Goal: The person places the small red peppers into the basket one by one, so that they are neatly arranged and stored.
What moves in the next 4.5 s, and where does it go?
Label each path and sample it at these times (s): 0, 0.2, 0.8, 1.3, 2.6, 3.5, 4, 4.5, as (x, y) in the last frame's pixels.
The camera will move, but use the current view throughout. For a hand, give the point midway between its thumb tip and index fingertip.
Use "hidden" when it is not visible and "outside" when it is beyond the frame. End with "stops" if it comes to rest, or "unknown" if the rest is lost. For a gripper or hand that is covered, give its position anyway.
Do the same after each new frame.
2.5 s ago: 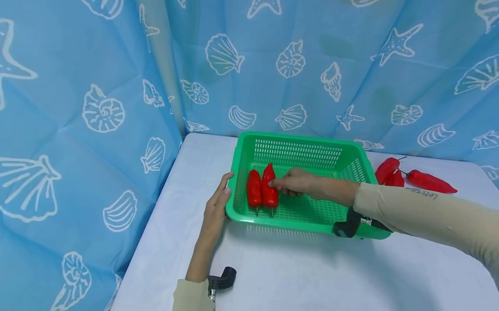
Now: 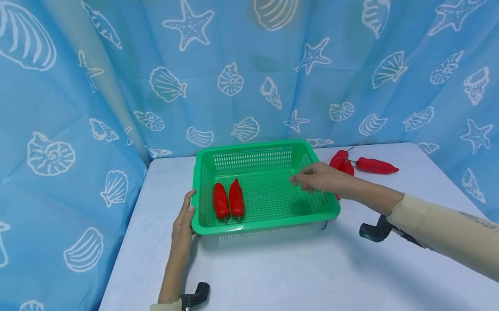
right hand: (294, 182) (300, 181) (316, 175) (332, 174) (340, 190) (338, 201) (335, 201) (340, 194)

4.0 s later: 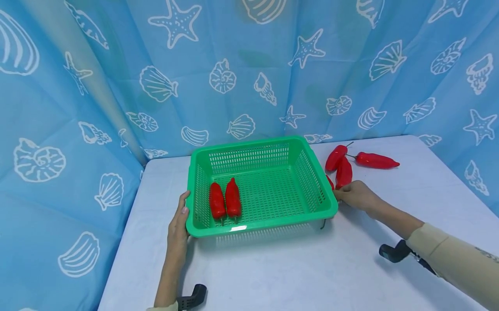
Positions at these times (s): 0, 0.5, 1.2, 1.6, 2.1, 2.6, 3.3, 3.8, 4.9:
small red pepper: (331, 186) (334, 189) (340, 188) (345, 185) (346, 184) (345, 182) (339, 181) (334, 180) (303, 177)
right hand: (333, 198) (338, 191) (346, 187) (350, 184) (352, 181) (351, 178) (346, 177) (340, 176) (309, 172)

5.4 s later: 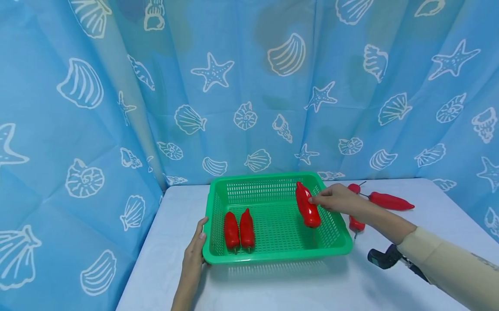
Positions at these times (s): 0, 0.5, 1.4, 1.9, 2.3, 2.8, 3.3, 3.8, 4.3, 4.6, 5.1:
small red pepper: (307, 206) (296, 206) (283, 213) (272, 213) (267, 213) (264, 215) (264, 218) (261, 220) (260, 224) (261, 225) (263, 227)
right hand: (313, 203) (302, 203) (290, 208) (284, 209) (279, 210) (274, 211) (274, 213) (272, 216) (269, 219) (269, 222) (274, 219)

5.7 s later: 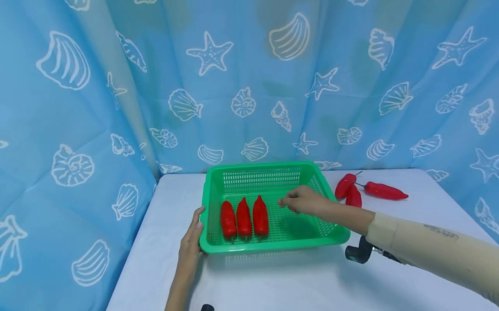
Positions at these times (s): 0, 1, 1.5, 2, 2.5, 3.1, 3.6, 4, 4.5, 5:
right hand: (284, 204) (319, 194) (332, 196) (338, 196) (347, 200) (356, 205) (359, 207) (362, 210) (360, 212) (358, 212)

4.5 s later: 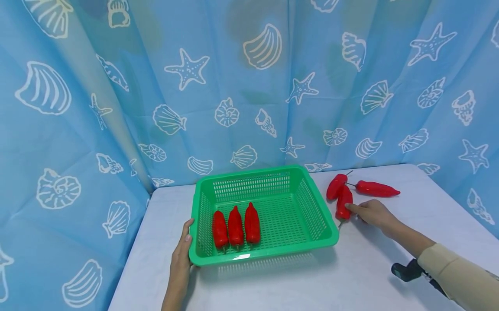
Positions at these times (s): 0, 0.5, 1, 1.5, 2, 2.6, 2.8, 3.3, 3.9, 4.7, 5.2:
small red pepper: (344, 204) (343, 204) (344, 205) (346, 205) (343, 201) (343, 196) (342, 195) (333, 195) (316, 194) (296, 197) (284, 200)
right hand: (351, 212) (349, 212) (350, 213) (352, 213) (350, 209) (350, 203) (349, 202) (343, 202) (327, 204) (306, 202) (292, 204)

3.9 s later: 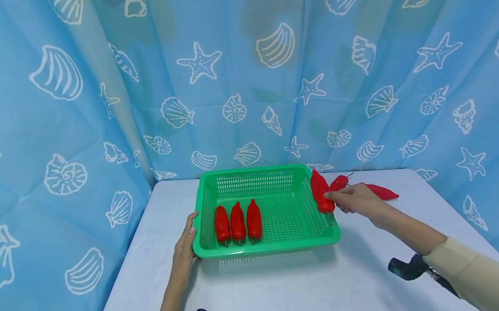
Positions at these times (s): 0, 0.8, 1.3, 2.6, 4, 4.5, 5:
small red pepper: (321, 193) (301, 195) (289, 197) (273, 209) (269, 215) stops
right hand: (331, 203) (309, 200) (296, 202) (283, 214) (281, 219) (280, 222) (281, 216)

